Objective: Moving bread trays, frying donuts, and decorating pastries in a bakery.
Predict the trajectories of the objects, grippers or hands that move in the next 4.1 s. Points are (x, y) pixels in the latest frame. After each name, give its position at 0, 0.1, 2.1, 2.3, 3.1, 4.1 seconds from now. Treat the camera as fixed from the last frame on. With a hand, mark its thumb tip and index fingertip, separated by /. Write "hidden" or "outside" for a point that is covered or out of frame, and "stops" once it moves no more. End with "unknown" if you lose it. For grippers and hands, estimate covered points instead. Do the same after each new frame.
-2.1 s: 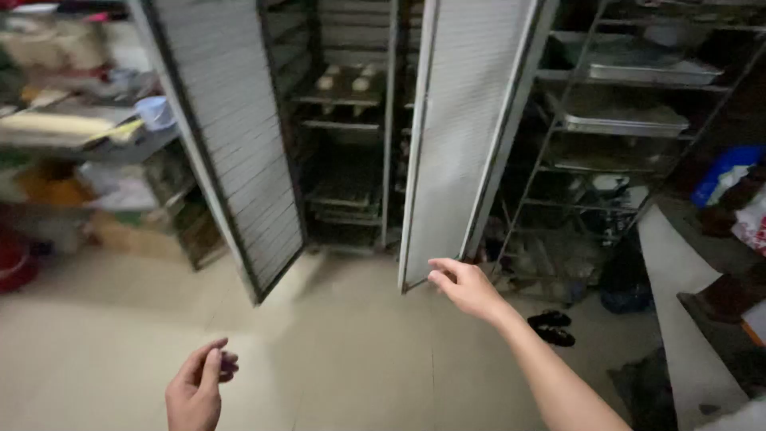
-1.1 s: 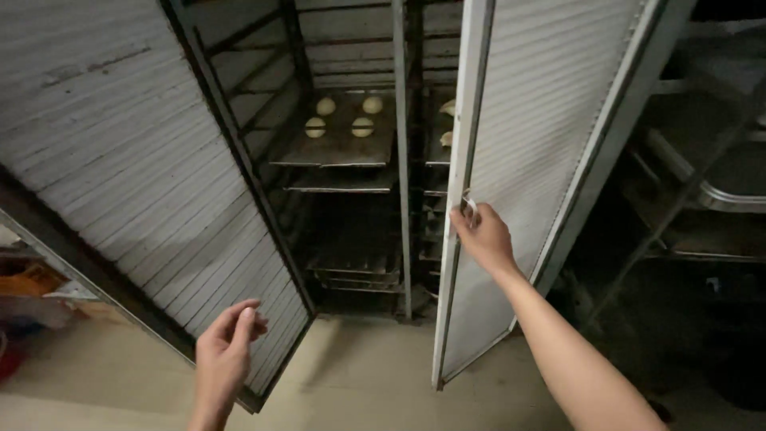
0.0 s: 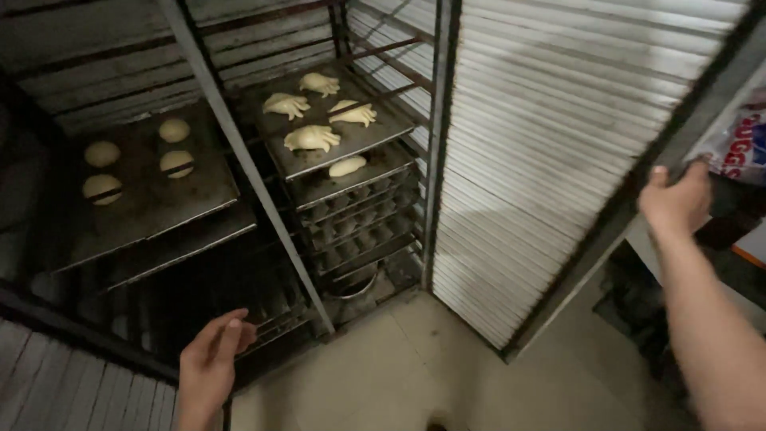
white ribbed cabinet door: (563, 168) (574, 164) (620, 205) stops
baking tray with four crab-shaped doughs: (326, 117) (326, 117) (370, 152) (372, 169) (439, 253) (539, 354)
right hand: (665, 171)/(690, 168) (694, 169)/(722, 164) (398, 214)/(392, 214) (408, 226)/(404, 233) (525, 393)/(513, 381) outside

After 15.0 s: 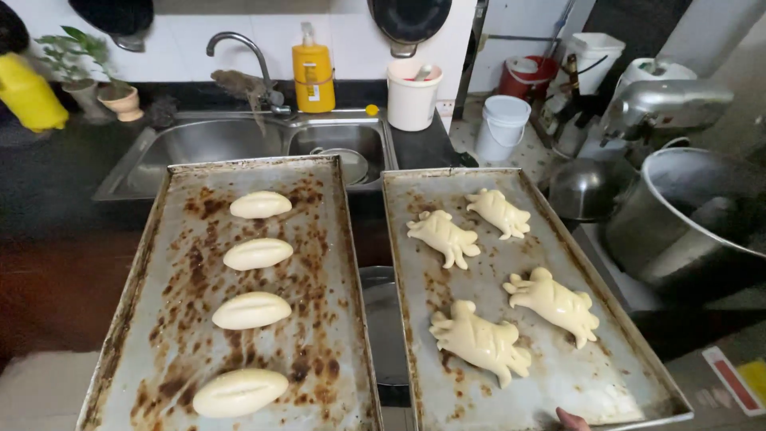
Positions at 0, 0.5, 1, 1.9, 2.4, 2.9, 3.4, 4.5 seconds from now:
baking tray with four crab-shaped doughs: hidden (476, 236) (470, 206) (443, 208) (443, 208) hidden hidden hidden
baking tray with four slit oval loaves: hidden hidden (301, 244) (306, 228) (306, 228) (306, 228) hidden hidden

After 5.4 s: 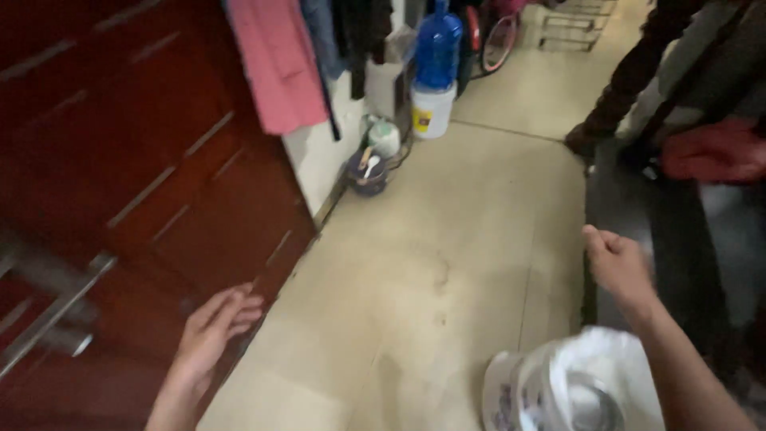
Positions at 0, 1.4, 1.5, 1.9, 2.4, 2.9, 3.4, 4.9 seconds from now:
left hand: (234, 301)/(248, 294) (415, 83)/(415, 85) (418, 81)/(418, 83) (484, 37)/(484, 36) (539, 35)/(543, 38) outside outside outside
right hand: (590, 237)/(590, 256) (627, 42)/(622, 60) (627, 38)/(621, 55) (628, 2)/(623, 8) outside outside outside outside

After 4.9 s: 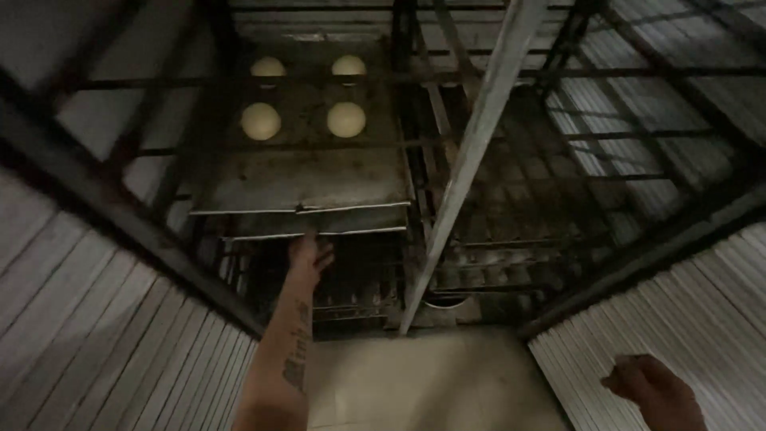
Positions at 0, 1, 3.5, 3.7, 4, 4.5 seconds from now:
baking tray with three crumb-coated oval doughs: (315, 223) (337, 220) hidden hidden hidden hidden
left hand: (313, 229)/(320, 234) (325, 272)/(337, 269) unknown
right hand: (623, 363)/(614, 371) (641, 413)/(629, 416) unknown

